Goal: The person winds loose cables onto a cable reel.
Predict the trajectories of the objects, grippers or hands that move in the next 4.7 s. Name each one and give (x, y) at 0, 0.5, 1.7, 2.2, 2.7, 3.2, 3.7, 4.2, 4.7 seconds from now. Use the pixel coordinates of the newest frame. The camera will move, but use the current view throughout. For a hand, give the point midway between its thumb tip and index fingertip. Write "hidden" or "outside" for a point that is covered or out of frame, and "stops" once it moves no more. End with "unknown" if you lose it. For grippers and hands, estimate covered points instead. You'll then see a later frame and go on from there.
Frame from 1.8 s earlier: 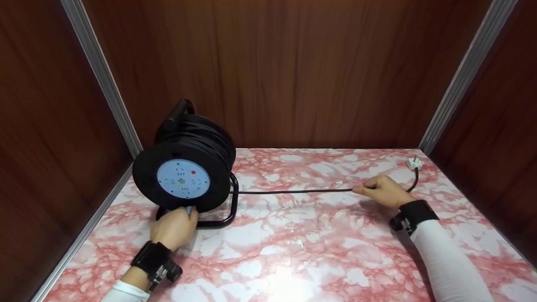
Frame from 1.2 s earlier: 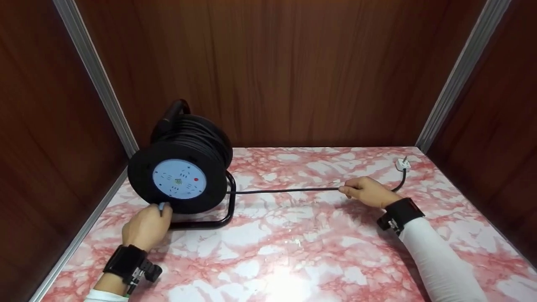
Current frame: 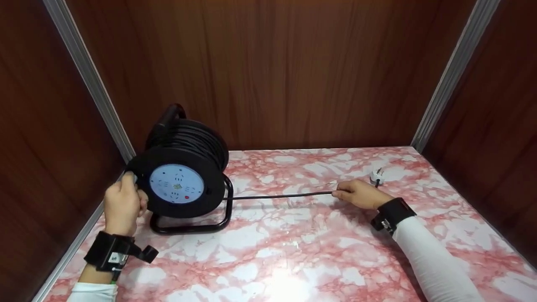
black power cable with white plug: (300, 195) (288, 196) (274, 198) (263, 201) (247, 200) (238, 199) (230, 201) (225, 202) (224, 202)
left hand: (140, 179) (162, 157) (208, 172) (222, 192) (214, 210) (199, 218) (187, 218) (179, 220) (173, 219)
right hand: (340, 194) (341, 194) (318, 201) (295, 203) (269, 202) (250, 201) (238, 205) stops

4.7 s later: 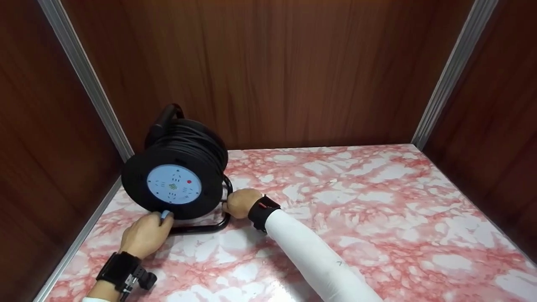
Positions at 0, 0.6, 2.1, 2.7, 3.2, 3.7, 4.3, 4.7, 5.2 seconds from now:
black power cable with white plug: (224, 201) (224, 201) (225, 196) hidden hidden hidden (126, 158) (132, 145) (143, 134)
left hand: (173, 219) (173, 218) (142, 201) (140, 178) (162, 161) (186, 163) (210, 176) (219, 187) (222, 196)

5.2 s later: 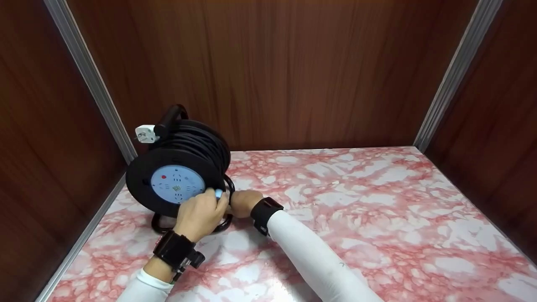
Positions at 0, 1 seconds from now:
black power cable with white plug: (147, 134) (167, 131)
left hand: (224, 197) (219, 207)

